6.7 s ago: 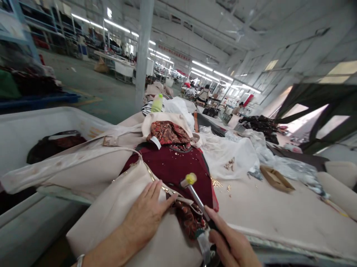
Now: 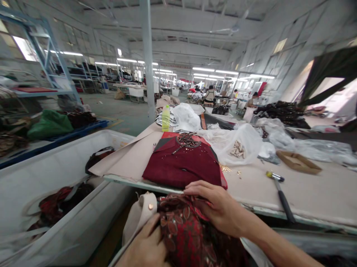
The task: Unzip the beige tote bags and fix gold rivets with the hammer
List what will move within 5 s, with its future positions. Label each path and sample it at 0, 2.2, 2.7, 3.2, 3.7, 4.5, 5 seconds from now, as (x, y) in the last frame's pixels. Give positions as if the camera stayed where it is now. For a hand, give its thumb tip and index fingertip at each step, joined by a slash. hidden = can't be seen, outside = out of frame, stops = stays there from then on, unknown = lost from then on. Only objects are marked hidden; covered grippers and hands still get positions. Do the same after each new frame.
beige tote bag with patterned lining: (176, 234) hidden hidden (164, 206) (144, 220) (147, 219) (156, 216)
beige zipper pull tab: hidden hidden (239, 151) (194, 164) (153, 195) (173, 199) (173, 205)
right hand: (196, 202)/(181, 198) (236, 152)/(238, 153) (238, 146)/(239, 147) (206, 171)/(204, 170) (165, 207)/(163, 212) (186, 208)/(187, 213) (171, 209)/(172, 207)

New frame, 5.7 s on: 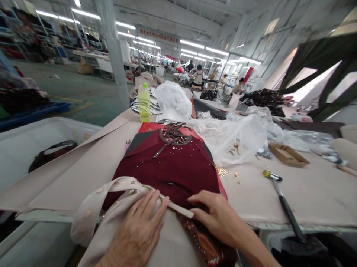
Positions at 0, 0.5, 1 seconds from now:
yellow-tipped hammer: (283, 202) (281, 193) (202, 222)
beige tote bag with patterned lining: (156, 236) (156, 237) (145, 252)
right hand: (193, 206)/(190, 203) (283, 205)/(281, 201) (219, 261)/(204, 228)

